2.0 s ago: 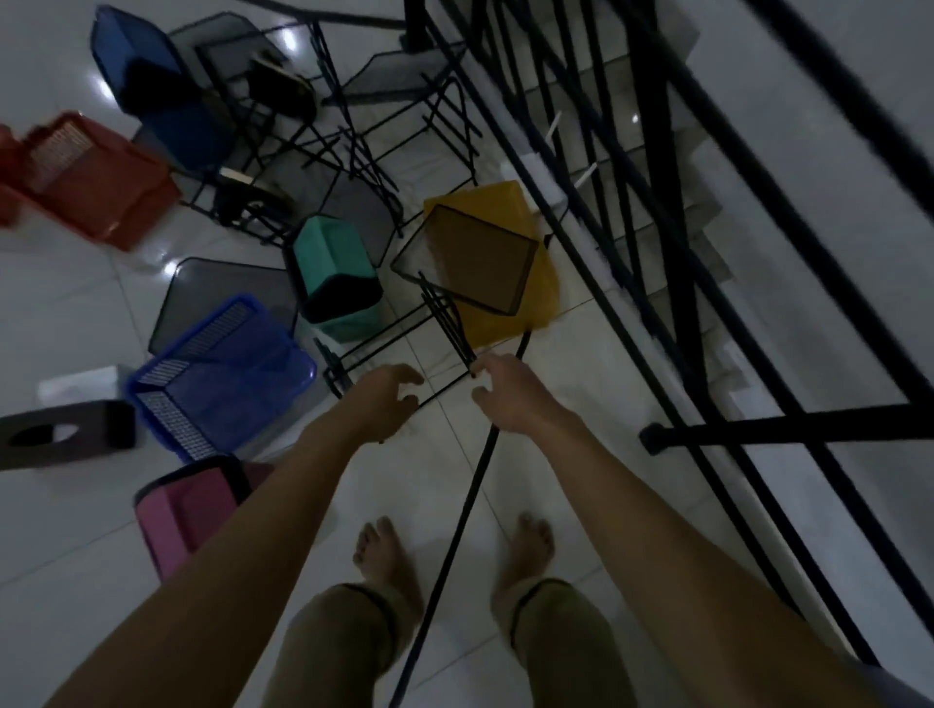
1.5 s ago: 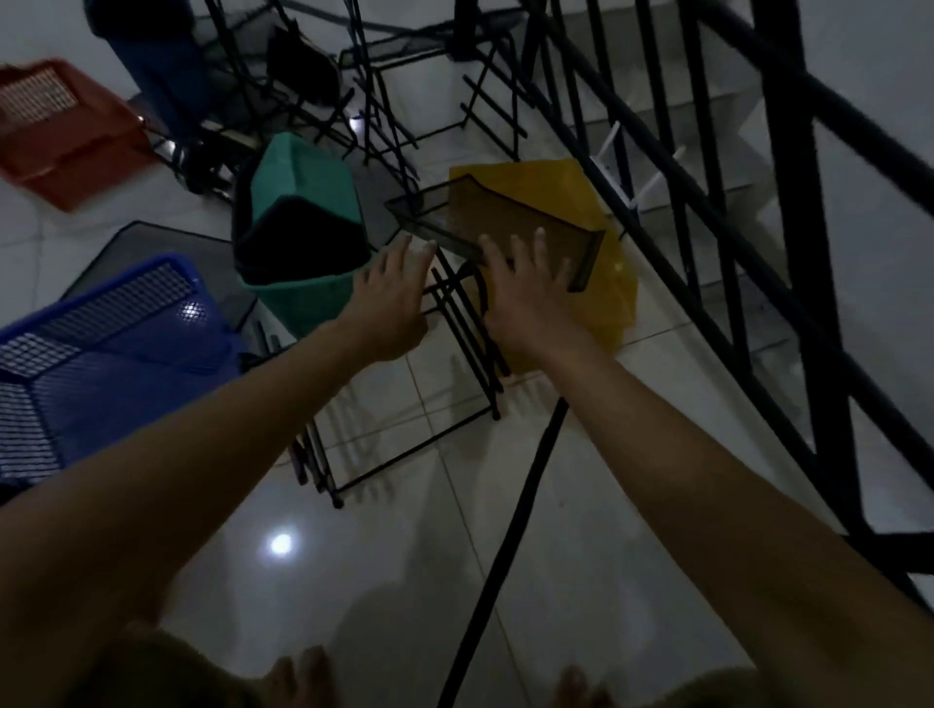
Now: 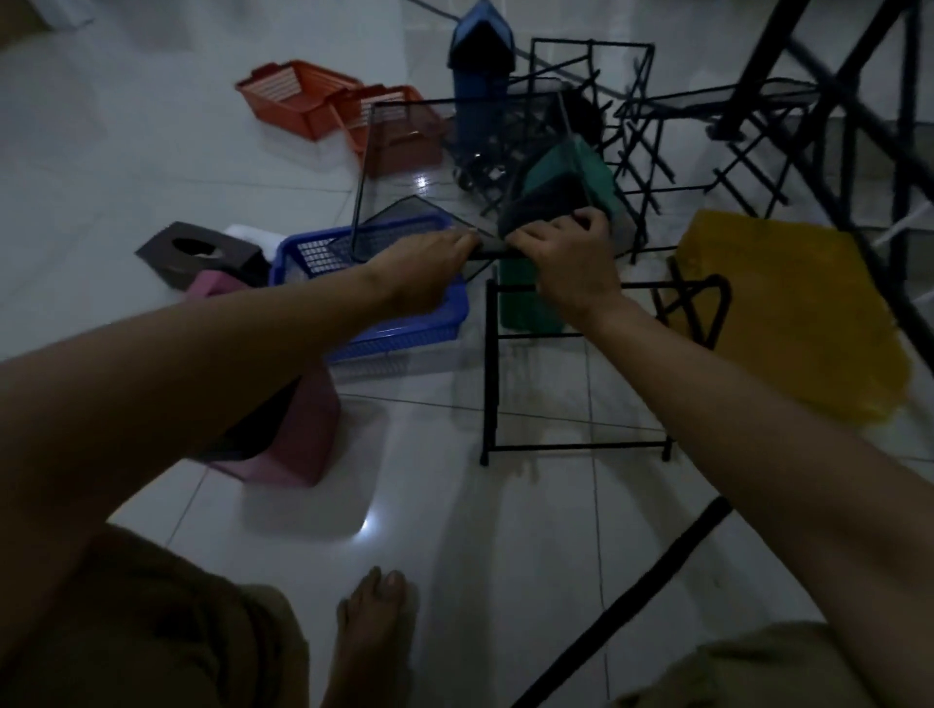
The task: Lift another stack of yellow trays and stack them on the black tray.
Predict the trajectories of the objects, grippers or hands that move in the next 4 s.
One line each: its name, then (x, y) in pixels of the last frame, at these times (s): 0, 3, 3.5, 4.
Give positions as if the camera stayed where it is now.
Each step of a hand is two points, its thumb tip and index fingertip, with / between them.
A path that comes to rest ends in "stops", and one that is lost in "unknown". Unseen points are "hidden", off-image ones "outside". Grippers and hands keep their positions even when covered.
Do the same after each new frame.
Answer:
stack of yellow trays: (788, 314) hidden (726, 350) (748, 400)
right hand: (550, 260)/(518, 240) (865, 489)/(886, 448) (866, 488)/(878, 441) (794, 470)/(796, 426)

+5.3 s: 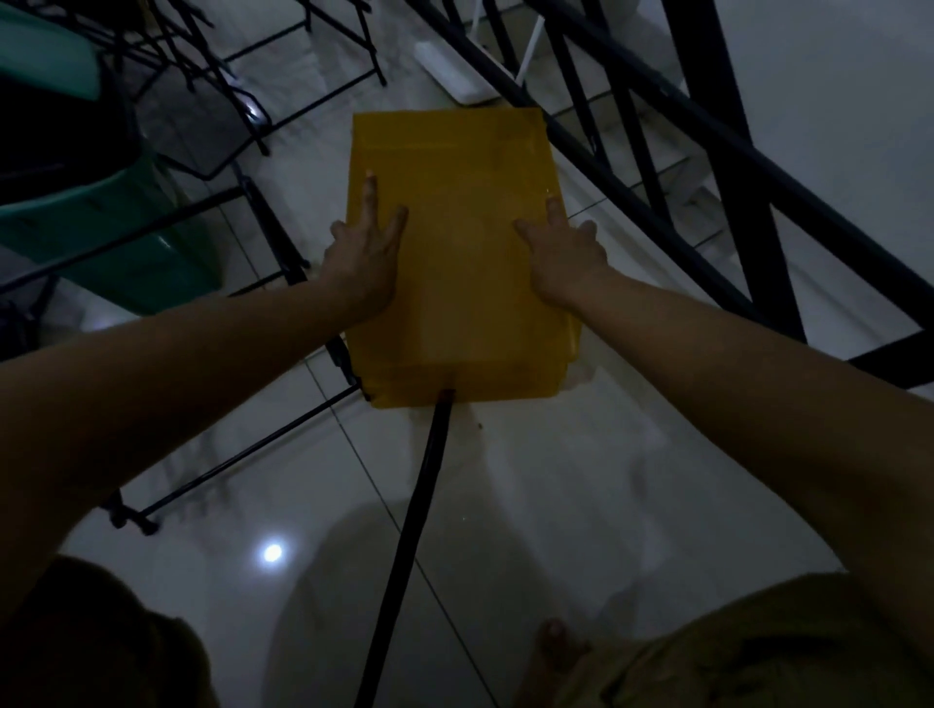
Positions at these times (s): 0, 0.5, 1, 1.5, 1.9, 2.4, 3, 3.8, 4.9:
stack of yellow trays: (458, 255) (463, 254) (487, 272) hidden hidden hidden hidden hidden hidden
left hand: (380, 277)/(404, 198) (368, 272)/(391, 190) (366, 271)/(419, 177) unknown
right hand: (534, 267)/(519, 219) (537, 242)/(512, 198) (585, 258)/(560, 194) unknown

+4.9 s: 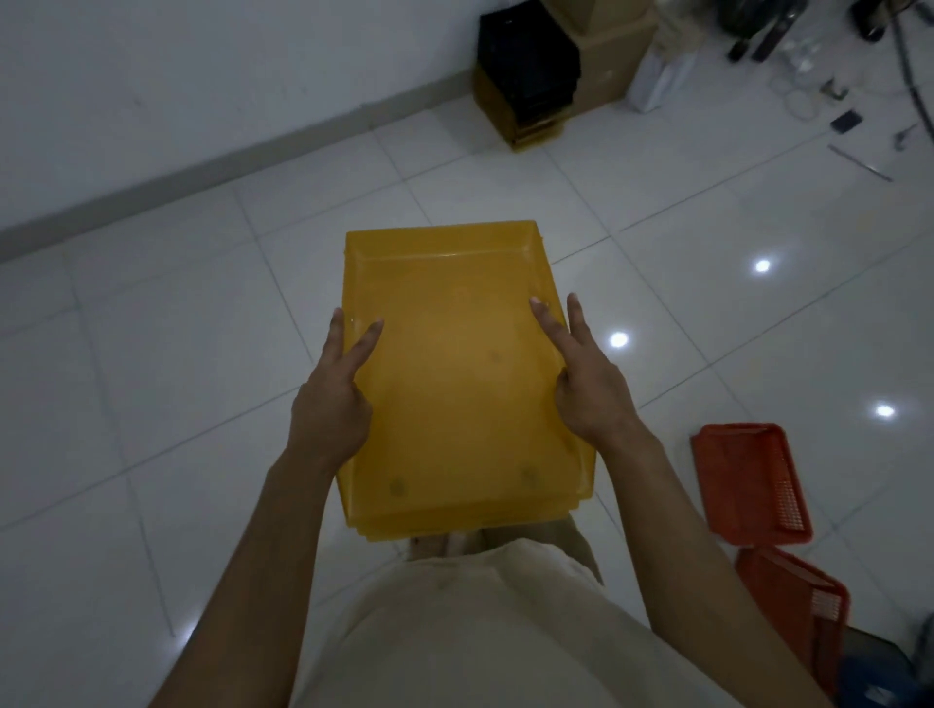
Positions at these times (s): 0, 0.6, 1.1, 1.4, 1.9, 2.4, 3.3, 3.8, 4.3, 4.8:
stack of yellow trays: (458, 377) (591, 116) outside outside outside outside (553, 22) (538, 13) (537, 15) (545, 10)
left hand: (353, 384)/(372, 315) (516, 131)/(532, 65) outside outside outside outside (530, 19)/outside (518, 5)/outside (517, 4)/outside (553, 31)/(550, 21)
right hand: (570, 374)/(542, 298) (688, 101)/(663, 29) outside outside outside outside outside outside outside (564, 21)/(556, 19)

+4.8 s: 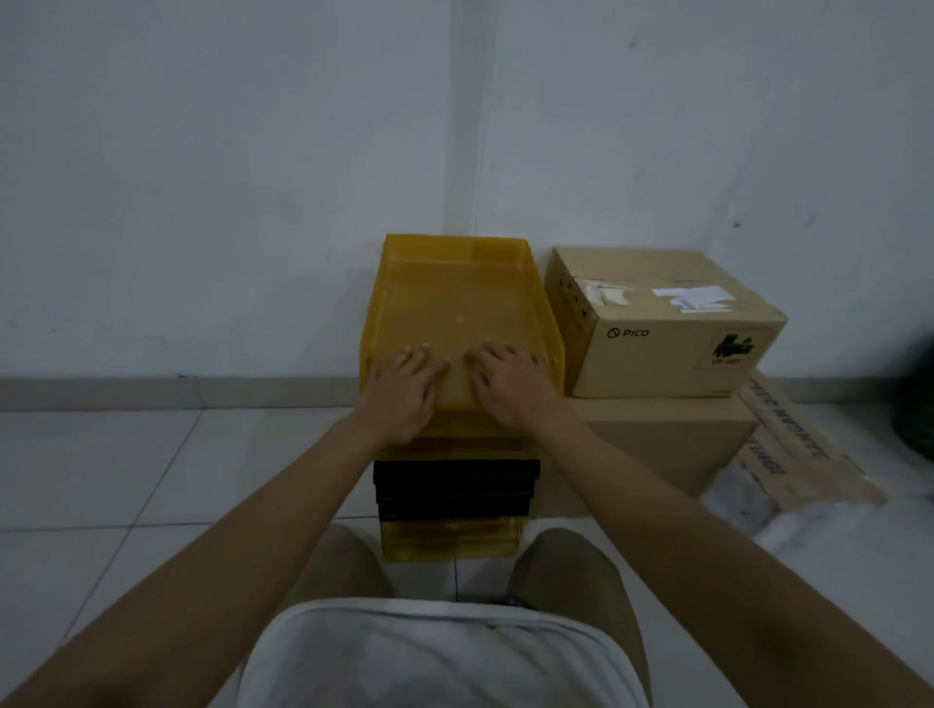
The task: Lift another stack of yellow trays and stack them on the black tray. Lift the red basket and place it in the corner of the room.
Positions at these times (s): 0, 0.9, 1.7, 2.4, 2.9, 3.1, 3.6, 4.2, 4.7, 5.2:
stack of yellow trays: (460, 336) (443, 364) stops
left hand: (437, 381)/(447, 358) (429, 274)/(417, 280) unknown
right hand: (472, 369)/(469, 357) (458, 277)/(443, 284) unknown

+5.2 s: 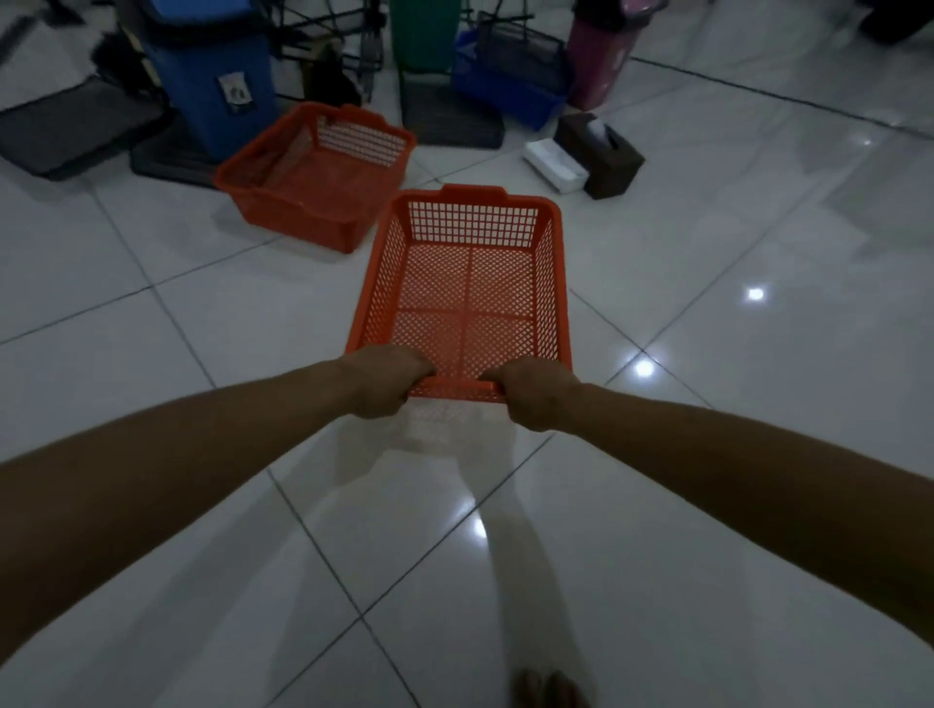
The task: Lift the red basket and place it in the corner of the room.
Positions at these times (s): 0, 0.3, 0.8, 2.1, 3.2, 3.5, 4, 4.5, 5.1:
red plastic basket: (464, 292) (569, 328) (822, 498) outside hidden hidden hidden hidden hidden
left hand: (403, 387)/(426, 385) (493, 391)/(521, 388) (736, 527)/(759, 516) outside outside outside outside outside outside
right hand: (509, 395)/(476, 382) (595, 433)/(583, 419) (813, 604)/(817, 578) outside outside outside outside outside outside

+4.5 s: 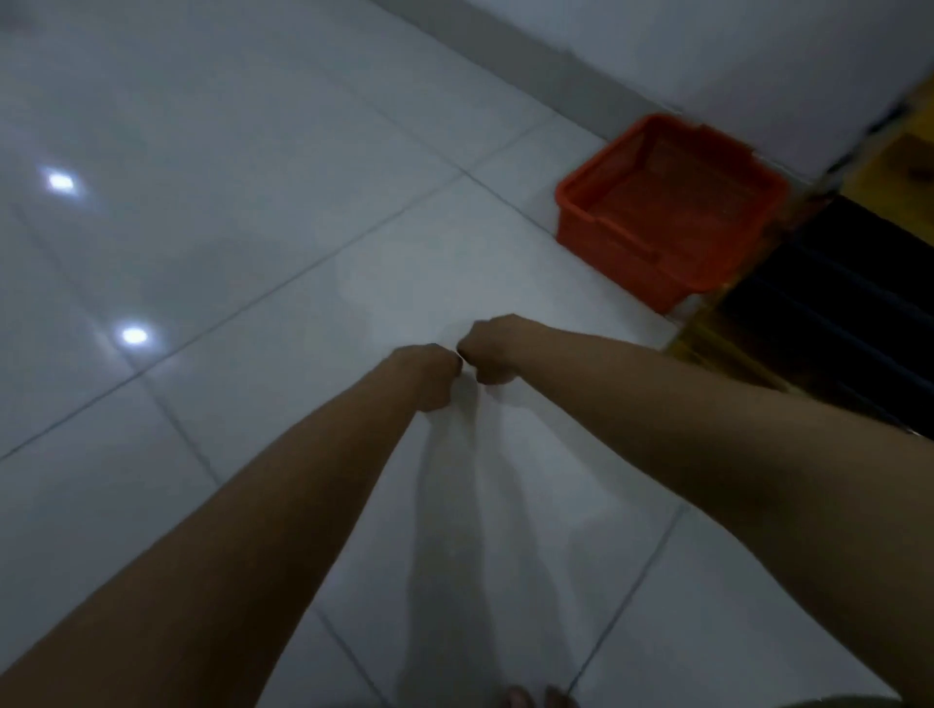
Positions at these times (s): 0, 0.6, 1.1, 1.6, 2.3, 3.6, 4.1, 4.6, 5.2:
left hand: (442, 392)/(454, 369) outside/(7, 642) outside outside unknown
right hand: (484, 368)/(481, 358) (25, 593)/(6, 575) outside unknown

